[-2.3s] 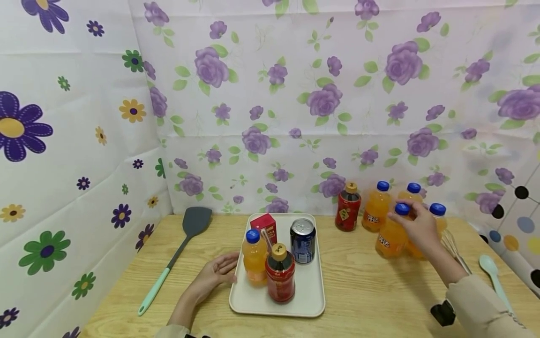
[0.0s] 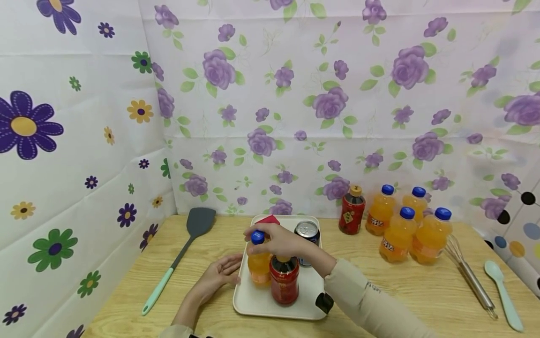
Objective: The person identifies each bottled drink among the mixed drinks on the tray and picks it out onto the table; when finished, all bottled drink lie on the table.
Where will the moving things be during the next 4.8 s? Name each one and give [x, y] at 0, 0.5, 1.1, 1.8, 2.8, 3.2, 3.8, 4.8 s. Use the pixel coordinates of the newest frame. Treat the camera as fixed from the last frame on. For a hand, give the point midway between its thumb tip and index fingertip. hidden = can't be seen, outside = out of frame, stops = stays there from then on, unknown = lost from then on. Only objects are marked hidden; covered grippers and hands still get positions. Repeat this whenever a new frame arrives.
orange soda bottle with blue cap: [259, 261] [259, 261] [259, 263] [256, 260] [329, 202] [367, 224] [364, 236] [362, 237]
right hand: [243, 241] [247, 241] [247, 243] [243, 238] [324, 173] [356, 196] [356, 211] [337, 211]

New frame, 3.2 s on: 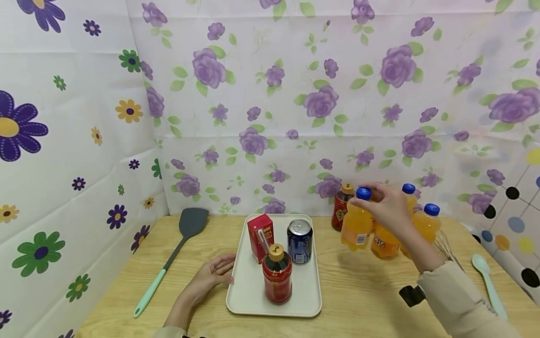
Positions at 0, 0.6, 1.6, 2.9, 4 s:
orange soda bottle with blue cap: [358, 222] [355, 233] stops
dark tea bottle with red label and gold cap: [277, 275] [277, 275] [277, 275] [278, 275] [290, 264]
right hand: [347, 193] [348, 208] [329, 209] [261, 256] [278, 241]

